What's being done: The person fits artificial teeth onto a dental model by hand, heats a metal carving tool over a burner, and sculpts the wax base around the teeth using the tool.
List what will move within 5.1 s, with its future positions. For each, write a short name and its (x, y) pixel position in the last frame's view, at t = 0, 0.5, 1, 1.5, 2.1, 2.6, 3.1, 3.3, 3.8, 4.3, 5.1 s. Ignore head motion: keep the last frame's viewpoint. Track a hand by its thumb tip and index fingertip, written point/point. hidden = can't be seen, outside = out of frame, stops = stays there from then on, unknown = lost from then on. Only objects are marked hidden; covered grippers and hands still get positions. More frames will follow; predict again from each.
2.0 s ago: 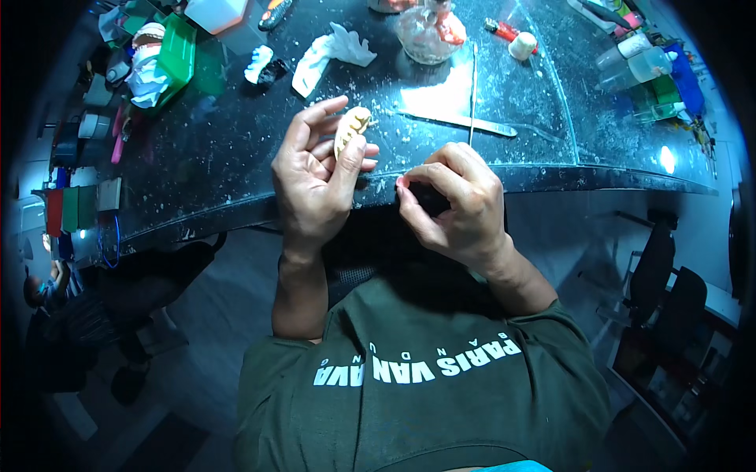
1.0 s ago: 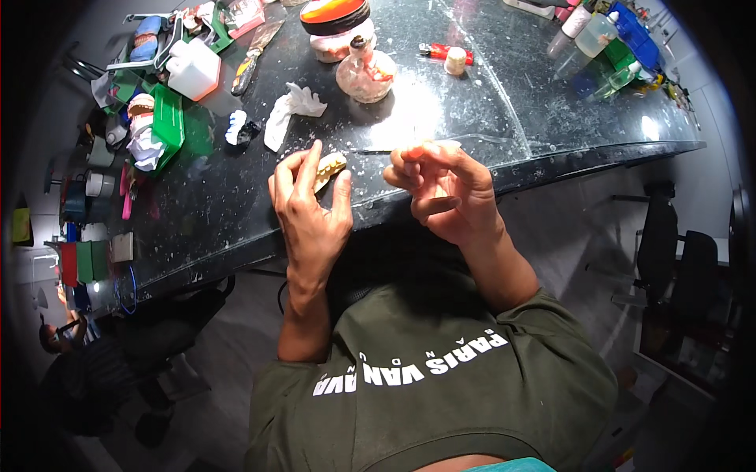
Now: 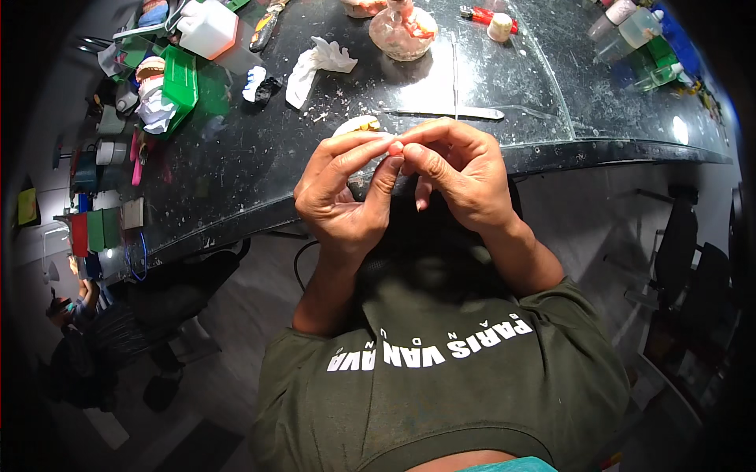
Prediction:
yellow dental model: (358, 125) (358, 125) (358, 125) (358, 125) (359, 132) (367, 150) (367, 152) (367, 151) (368, 152) (367, 161) (358, 163)
small red wax piece: (396, 149) (392, 152) (391, 153) (389, 169) (383, 152) (381, 144) (377, 151) (378, 152) (379, 154) (379, 155) hidden
left hand: (395, 152)/(387, 134) (392, 154)/(382, 139) (394, 155)/(383, 138) (387, 180)/(384, 165) (356, 135)/(346, 108) (370, 157)/(360, 127) (372, 163)/(359, 132) (372, 161)/(358, 135) (371, 162)/(363, 131) (378, 162)/(358, 135) (365, 160)/(362, 135)
right hand: (414, 145)/(395, 138) (408, 150)/(390, 145) (409, 152)/(391, 147) (399, 177)/(389, 161) (388, 154)/(393, 143) (385, 153)/(388, 138) (384, 154)/(389, 140) (385, 154)/(389, 142) (386, 153)/(390, 145) (395, 164)/(388, 155) (479, 80)/(458, 68)

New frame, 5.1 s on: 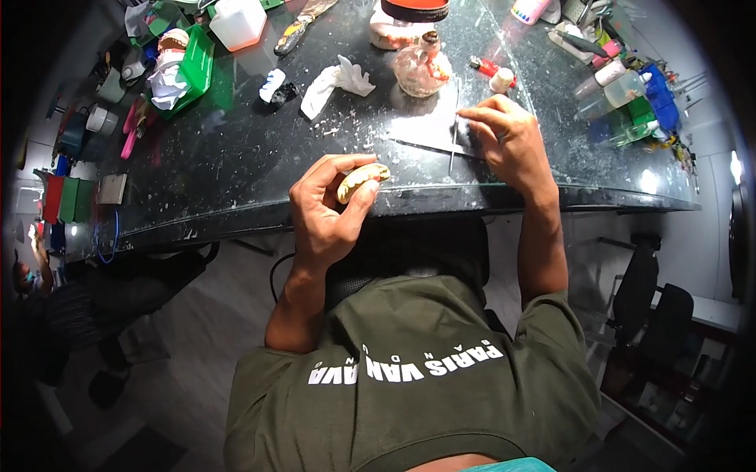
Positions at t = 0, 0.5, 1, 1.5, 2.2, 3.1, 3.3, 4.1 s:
yellow dental model: (361, 178) (359, 167) (346, 165) stops
thin metal carving tool: (455, 127) (492, 107) (584, 58) (524, 6) (519, 32) (429, 192) (427, 195) (426, 199)
left hand: (369, 176)/(370, 153) (369, 163)/(367, 137) (356, 162)/(355, 139) unknown
right hand: (477, 123)/(462, 109) (494, 107)/(491, 99) (560, 45)/(561, 47) outside (506, 14)/(506, 22) (432, 198)/(434, 182) (431, 200)/(429, 184) (429, 208)/(422, 189)

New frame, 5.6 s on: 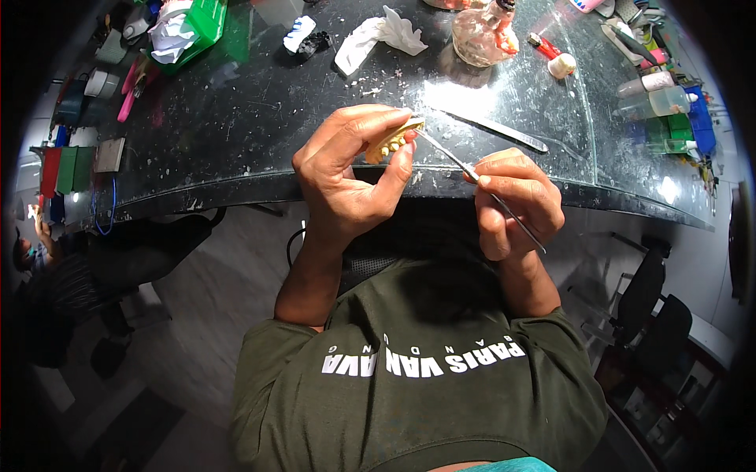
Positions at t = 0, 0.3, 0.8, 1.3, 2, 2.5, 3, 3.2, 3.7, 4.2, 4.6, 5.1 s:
thin metal carving tool: (483, 184) (484, 182) (570, 74) (574, 71) (489, 181) (486, 183) (487, 182) (483, 183) (481, 184) (486, 181) (487, 183) (475, 189)
right hand: (486, 189)/(486, 173) (487, 188)/(493, 173) (566, 69)/(570, 58) (559, 54)/(564, 43) (491, 187)/(493, 169) (487, 187)/(489, 169) (488, 185)/(490, 170) (483, 186)/(484, 170) (482, 187)/(484, 170) (486, 190)/(487, 173) (485, 186)/(489, 172) (477, 193)/(474, 179)

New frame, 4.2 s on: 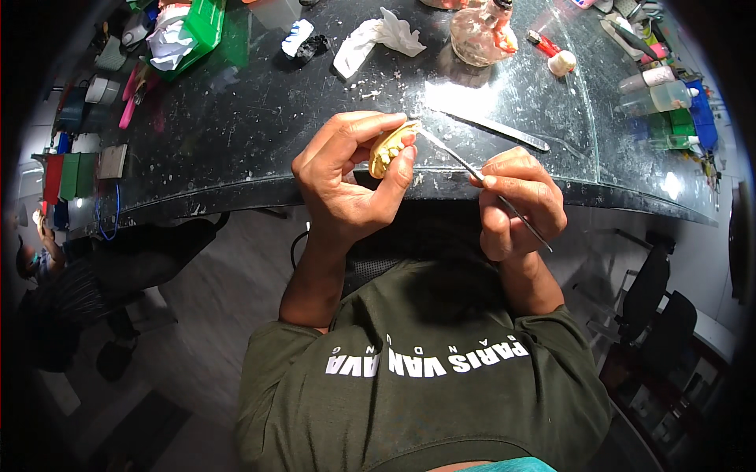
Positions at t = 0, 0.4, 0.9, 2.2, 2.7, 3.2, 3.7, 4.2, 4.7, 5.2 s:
thin metal carving tool: (487, 183) (488, 184) (477, 191) (479, 188) (571, 76) (545, 109) (481, 185) stops
right hand: (488, 191)/(488, 175) (486, 188)/(489, 173) (478, 194)/(475, 181) (481, 190)/(481, 177) (553, 64)/(563, 52) (535, 105)/(542, 92) (482, 186)/(484, 172) (484, 185)/(481, 174) (480, 186)/(478, 175) (480, 192)/(480, 177)

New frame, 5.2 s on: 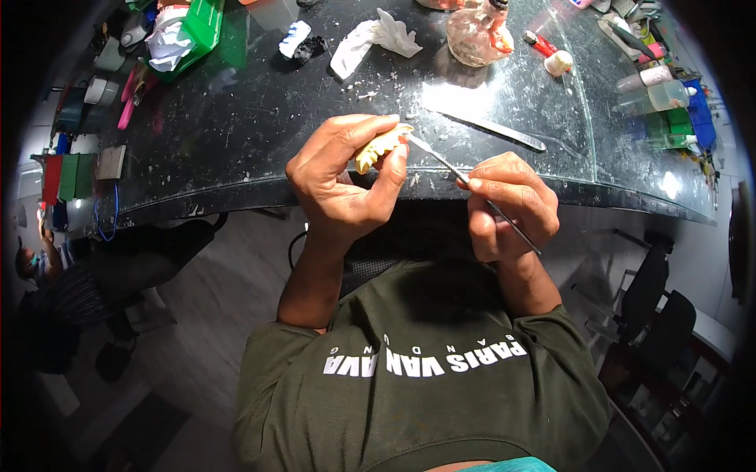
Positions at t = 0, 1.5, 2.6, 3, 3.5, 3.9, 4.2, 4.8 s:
thin metal carving tool: (475, 188) (485, 182) (515, 151) (475, 181) stops
left hand: (395, 144)/(392, 115) (393, 140)/(377, 111) stops
right hand: (475, 192)/(476, 177) (487, 184)/(490, 174) (507, 141)/(512, 125) (476, 182)/(476, 166) (471, 186)/(469, 169) (469, 185)/(470, 166) (469, 193)/(469, 173) (469, 187)/(471, 172)

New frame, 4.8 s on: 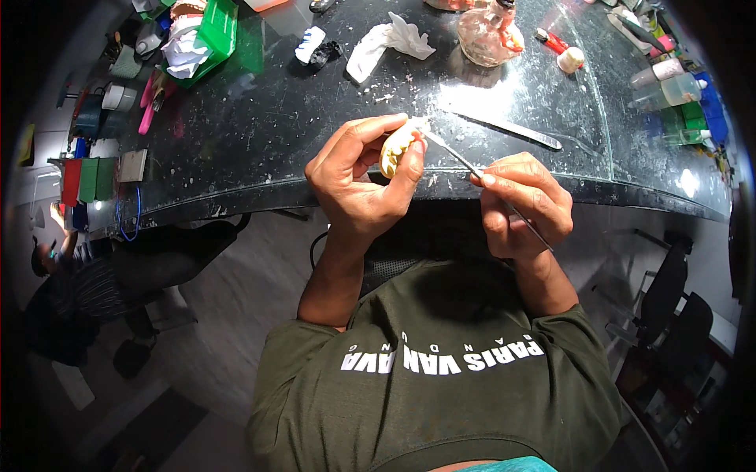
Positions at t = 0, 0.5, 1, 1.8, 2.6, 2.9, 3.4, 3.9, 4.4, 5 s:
thin metal carving tool: (490, 183) (489, 185) (568, 118) (488, 175) (490, 191) (483, 186) (485, 188) (503, 174) (574, 98) (562, 98)
right hand: (485, 187)/(487, 172) (491, 188)/(488, 171) (552, 112)/(557, 100) (486, 179)/(487, 164) (490, 191)/(489, 178) (481, 182)/(481, 173) (484, 188)/(484, 174) (504, 192)/(509, 163) (559, 96)/(564, 80) (554, 93)/(553, 78)

